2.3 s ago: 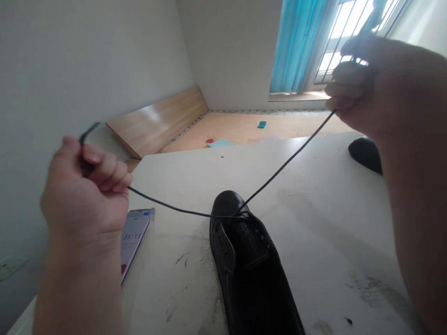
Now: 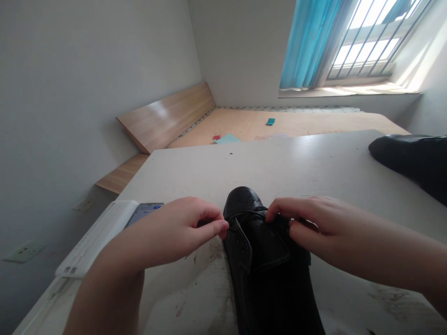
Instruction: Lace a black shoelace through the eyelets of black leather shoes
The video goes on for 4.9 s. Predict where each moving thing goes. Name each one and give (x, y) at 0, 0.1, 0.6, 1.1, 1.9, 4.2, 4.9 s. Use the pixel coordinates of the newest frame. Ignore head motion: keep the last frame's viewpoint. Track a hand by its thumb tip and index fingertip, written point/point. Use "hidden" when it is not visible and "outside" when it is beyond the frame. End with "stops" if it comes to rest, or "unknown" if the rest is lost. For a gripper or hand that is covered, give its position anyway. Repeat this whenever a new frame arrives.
black shoelace: (247, 214) (247, 214) (254, 213) (256, 212) (240, 222) (286, 197) (262, 205)
left hand: (229, 226)/(219, 245) (231, 228)/(217, 249) (247, 223)/(224, 251) (234, 228)/(218, 251) (234, 228)/(222, 252) (253, 193)/(276, 200) (251, 189)/(250, 186)
right hand: (287, 226)/(275, 233) (288, 227)/(276, 234) (284, 230)/(282, 235) (279, 199)/(273, 207) (247, 230)/(252, 238) (386, 43)/(376, 124) (245, 174)/(251, 186)

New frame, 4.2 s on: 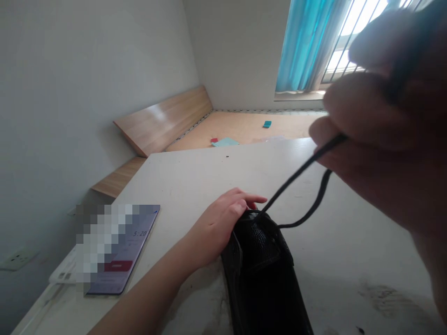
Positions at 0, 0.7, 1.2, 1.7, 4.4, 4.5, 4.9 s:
black leather shoe: (263, 266) (260, 266) (260, 266) (260, 266) hidden (264, 279) (263, 275)
black shoelace: (272, 200) (254, 208) (249, 212) (247, 212) hidden (256, 182) (258, 178)
left hand: (245, 197)/(268, 203) (243, 192)/(243, 189) (244, 188)/(236, 187) (245, 192)/(243, 190) unknown
right hand: (351, 65)/(347, 135) (237, 178)/(244, 190) (246, 185)/(235, 191) (254, 193)/(254, 200) unknown

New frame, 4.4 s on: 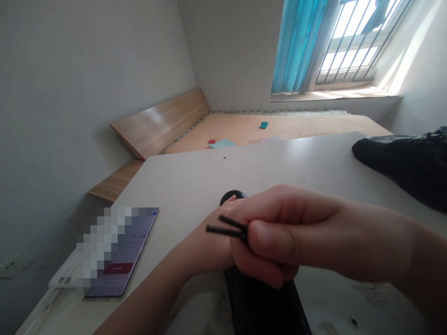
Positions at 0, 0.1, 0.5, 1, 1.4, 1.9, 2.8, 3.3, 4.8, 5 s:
black shoelace: hidden (248, 182) (254, 178) (247, 187) (249, 192) (255, 190) (244, 215) (243, 217) (267, 219) (266, 219)

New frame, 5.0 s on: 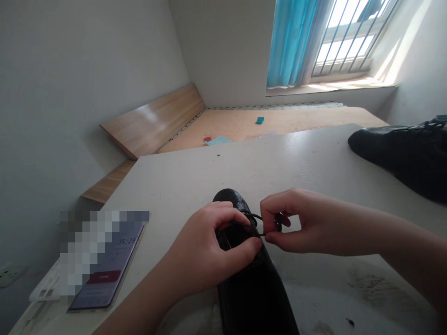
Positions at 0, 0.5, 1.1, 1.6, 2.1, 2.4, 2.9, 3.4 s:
black leather shoe: (251, 277) (251, 276) (251, 274) (247, 269) (247, 269) (244, 279) (245, 288) (241, 285)
black shoelace: (257, 220) (254, 220) (250, 219) (238, 221) (230, 221) (230, 221) (224, 227) (237, 221)
left hand: (257, 240)/(251, 233) (247, 239)/(252, 236) (248, 234)/(251, 241) (226, 209)/(216, 230) (207, 247)/(191, 267) (217, 249)/(201, 279) (224, 249)/(214, 277) (216, 217)/(210, 238)
right hand: (273, 240)/(280, 244) (267, 237)/(276, 242) (256, 233)/(266, 238) (265, 194)/(274, 226) (245, 224)/(250, 237) (246, 233)/(240, 244) (234, 244)/(234, 259) (252, 202)/(269, 220)

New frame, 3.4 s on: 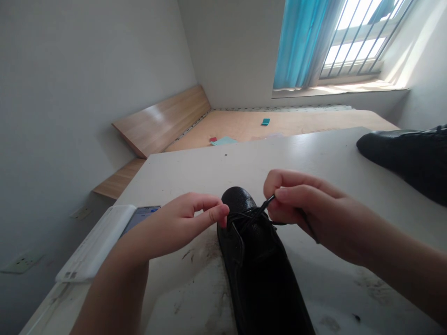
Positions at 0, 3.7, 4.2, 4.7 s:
black leather shoe: (259, 266) (263, 261) (262, 265) (264, 278)
black shoelace: (251, 213) hidden hidden (298, 215)
left hand: (230, 210)/(223, 230) (246, 208)/(263, 209) (251, 211)/(265, 211) (246, 208)/(269, 210)

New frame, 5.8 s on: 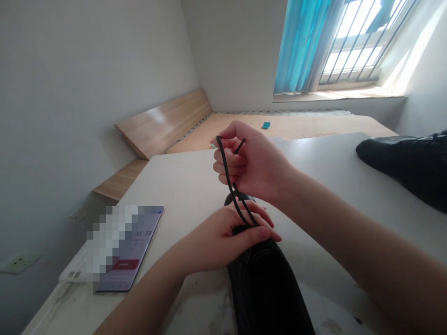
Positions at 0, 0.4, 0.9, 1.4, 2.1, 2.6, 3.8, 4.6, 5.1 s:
black leather shoe: (263, 268) (254, 268) (253, 272) (257, 279) (254, 269) (252, 272) (253, 270) stops
black shoelace: (233, 193) (231, 193) (232, 194) (229, 197) (241, 190) (240, 212) (254, 206) (247, 196) (245, 202)
left hand: (274, 230)/(282, 243) (272, 234)/(271, 257) (272, 253)/(262, 258) (276, 270)/(267, 266) (258, 203)/(264, 227) (242, 190)/(243, 214) (263, 229)/(259, 224) (258, 204)/(254, 224) (249, 194)/(257, 204)
right hand: (217, 137)/(233, 146) (217, 138)/(235, 147) (216, 139)/(238, 149) (213, 143)/(237, 152) (242, 100)/(265, 118) (229, 163)/(236, 163) (252, 191)/(245, 200) (256, 201)/(246, 203) (249, 227)/(257, 236)

